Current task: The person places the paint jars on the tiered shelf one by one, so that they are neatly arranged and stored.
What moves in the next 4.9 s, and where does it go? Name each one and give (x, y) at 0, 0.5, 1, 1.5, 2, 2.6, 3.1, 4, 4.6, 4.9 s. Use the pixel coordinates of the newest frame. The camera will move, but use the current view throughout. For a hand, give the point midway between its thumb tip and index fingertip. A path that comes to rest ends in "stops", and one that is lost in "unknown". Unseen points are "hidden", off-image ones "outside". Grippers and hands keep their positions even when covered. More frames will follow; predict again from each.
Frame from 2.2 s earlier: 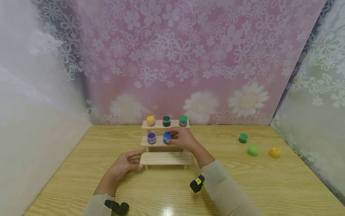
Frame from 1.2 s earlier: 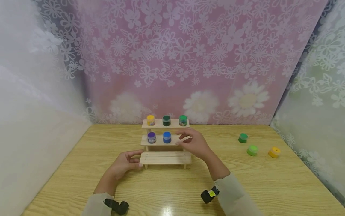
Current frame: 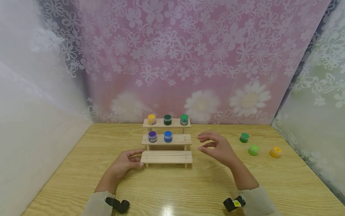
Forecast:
right hand: (201, 143) (212, 142) (223, 140) (233, 139) (242, 138) (249, 140) (254, 142) (254, 143) stops

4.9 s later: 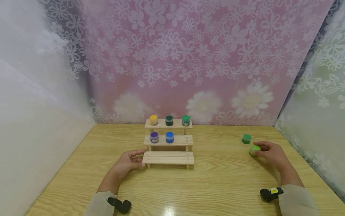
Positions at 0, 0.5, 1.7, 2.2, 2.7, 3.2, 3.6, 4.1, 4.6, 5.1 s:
lime green paint jar: (255, 150) (252, 147) (241, 144) (232, 144) (225, 144) (216, 143) (209, 142) (201, 140) (194, 137) (191, 135)
right hand: (255, 147) (253, 144) (242, 142) (233, 142) (226, 141) (217, 142) (211, 141) (203, 139) (196, 136) (193, 134)

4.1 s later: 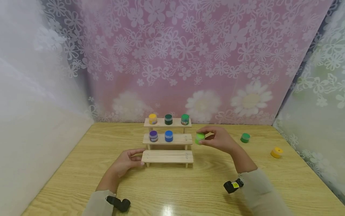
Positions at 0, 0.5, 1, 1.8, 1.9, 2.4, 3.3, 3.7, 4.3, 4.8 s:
lime green paint jar: (200, 139) (193, 136) (190, 134) (186, 136) stops
right hand: (202, 138) (195, 135) (192, 133) (188, 135) (188, 135) (193, 134) (207, 135) (214, 135) (225, 135) (236, 134)

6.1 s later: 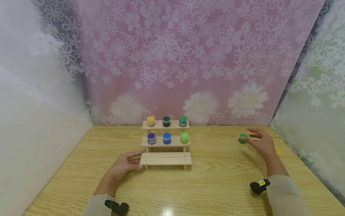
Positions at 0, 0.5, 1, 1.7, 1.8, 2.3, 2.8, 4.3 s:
green paint jar: (243, 139) (243, 139) (243, 139) (242, 139) (242, 139) (239, 138) (237, 137) (218, 139)
right hand: (248, 133) (244, 133) (244, 135) (244, 137) (244, 136) (242, 136) (239, 134) (220, 138)

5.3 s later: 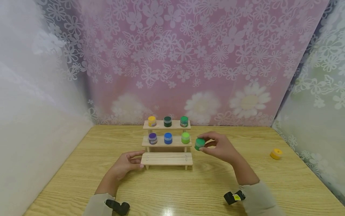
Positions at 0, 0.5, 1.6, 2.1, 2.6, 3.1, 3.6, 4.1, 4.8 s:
green paint jar: (200, 144) (189, 147) (166, 150) (162, 155) (161, 158) stops
right hand: (202, 143) (192, 146) (169, 149) (164, 154) (164, 157) (164, 156) (169, 152) (178, 147) (192, 144)

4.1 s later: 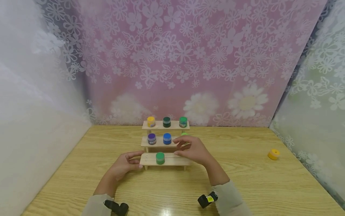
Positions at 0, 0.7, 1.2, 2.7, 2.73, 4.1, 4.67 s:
right hand: (177, 147) (191, 144) (201, 144) (227, 143) (227, 143) (263, 142) (276, 145)

